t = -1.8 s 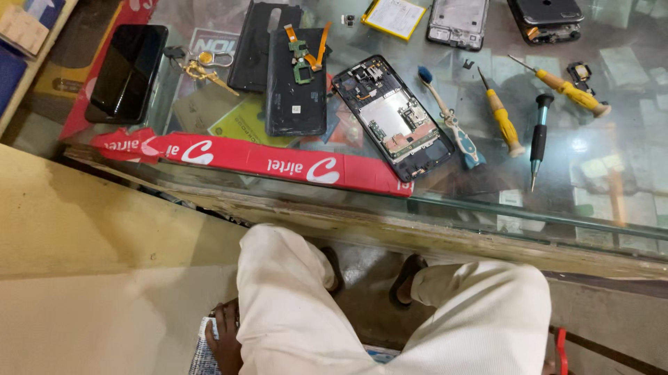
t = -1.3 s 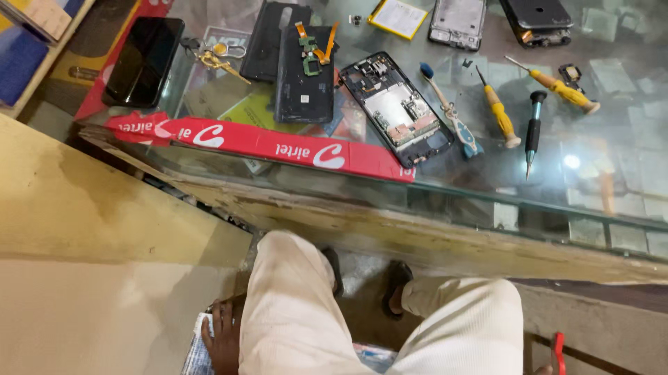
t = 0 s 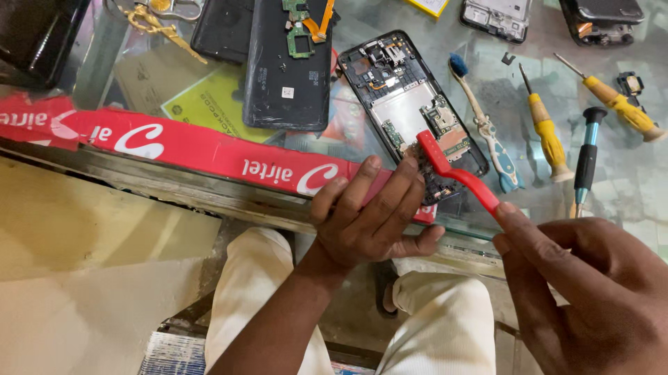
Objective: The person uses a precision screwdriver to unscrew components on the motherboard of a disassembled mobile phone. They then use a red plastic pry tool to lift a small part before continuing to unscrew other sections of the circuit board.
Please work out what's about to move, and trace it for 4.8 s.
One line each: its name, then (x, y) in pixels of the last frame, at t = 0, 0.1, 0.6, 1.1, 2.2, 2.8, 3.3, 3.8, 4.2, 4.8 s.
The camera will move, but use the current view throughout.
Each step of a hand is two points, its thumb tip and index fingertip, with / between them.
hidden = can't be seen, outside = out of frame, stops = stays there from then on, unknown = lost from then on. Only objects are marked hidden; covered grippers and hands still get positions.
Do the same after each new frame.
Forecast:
red plastic brush: (467, 179) (463, 177) (469, 196) (451, 168) (459, 187) (450, 174) (455, 184) (446, 180) (541, 182) (640, 147)
left hand: (435, 223)/(415, 176) (435, 220)/(416, 174) (426, 214)/(418, 176) (428, 212)/(418, 176) (431, 209)/(417, 174) (427, 212)/(417, 179) (426, 209)/(419, 175) (426, 208)/(418, 177) (419, 213)/(416, 176) (412, 226)/(412, 178)
right hand: (505, 242)/(500, 204) (502, 241)/(495, 204) (507, 250)/(498, 214) (498, 252)/(487, 218) (483, 251)/(474, 203) (463, 253)/(473, 218) (463, 259)/(472, 223) (457, 262)/(466, 229) (522, 239)/(539, 206) (649, 191)/outside

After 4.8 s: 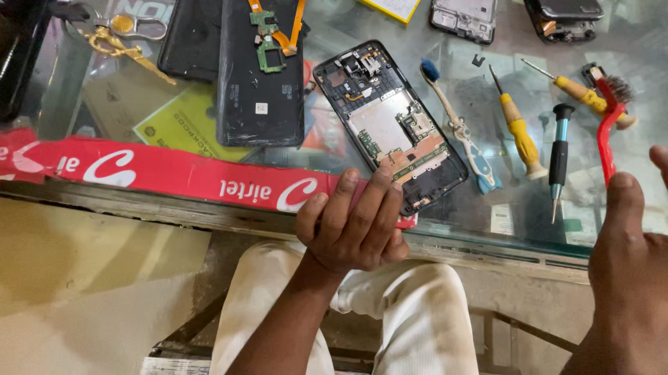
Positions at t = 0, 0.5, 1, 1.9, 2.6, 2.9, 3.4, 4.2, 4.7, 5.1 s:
black and teal precision screwdriver: (559, 159) (551, 149) (619, 200) (479, 211) (470, 210) (463, 212) (466, 211) (468, 210) stops
left hand: (397, 231)/(394, 182) (396, 229)/(394, 180) (397, 228)/(395, 180) (393, 230)/(398, 178) (407, 204)/(397, 163) stops
right hand: (621, 180)/(650, 158) (550, 170)/(565, 159) (587, 178)/(589, 176) (445, 181)/(462, 171) (437, 177)/(461, 174) (431, 180)/(453, 173) (432, 178)/(455, 174) (432, 177)/(455, 175) stops

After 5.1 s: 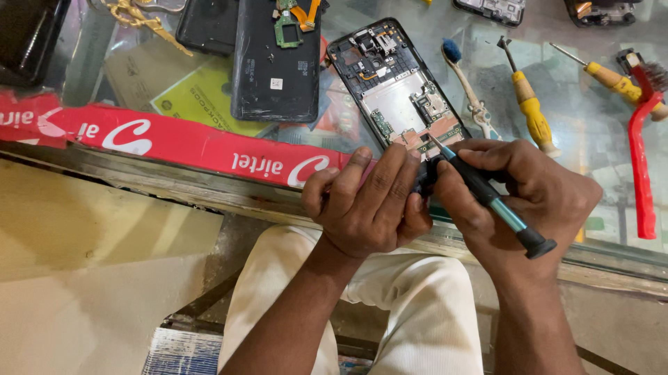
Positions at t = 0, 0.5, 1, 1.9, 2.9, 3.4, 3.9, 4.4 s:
black and teal precision screwdriver: (486, 193) (483, 193) (491, 193) (492, 185) (496, 185) (501, 186) (503, 182) (494, 191)
right hand: (452, 160)/(472, 157) (454, 157)/(469, 156) (457, 160)/(476, 155) (459, 157)/(474, 149) (456, 153)/(472, 146) (459, 154)/(474, 143) (460, 156)/(474, 145) (452, 155)/(469, 148)

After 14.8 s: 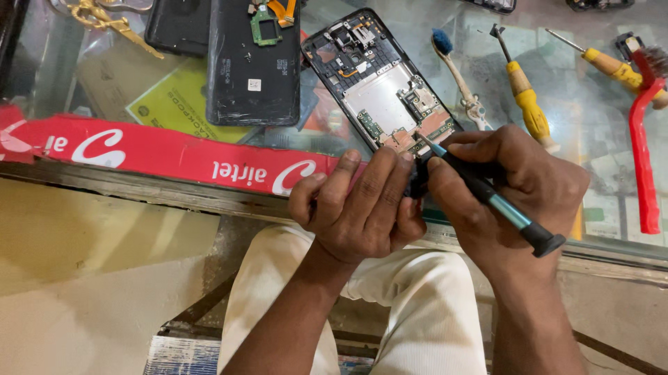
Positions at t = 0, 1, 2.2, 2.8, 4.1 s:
black and teal precision screwdriver: (483, 191) (485, 189) (496, 181) (495, 187) (496, 188)
right hand: (441, 153)/(464, 152) (445, 153)/(463, 148) (453, 147)/(470, 145) stops

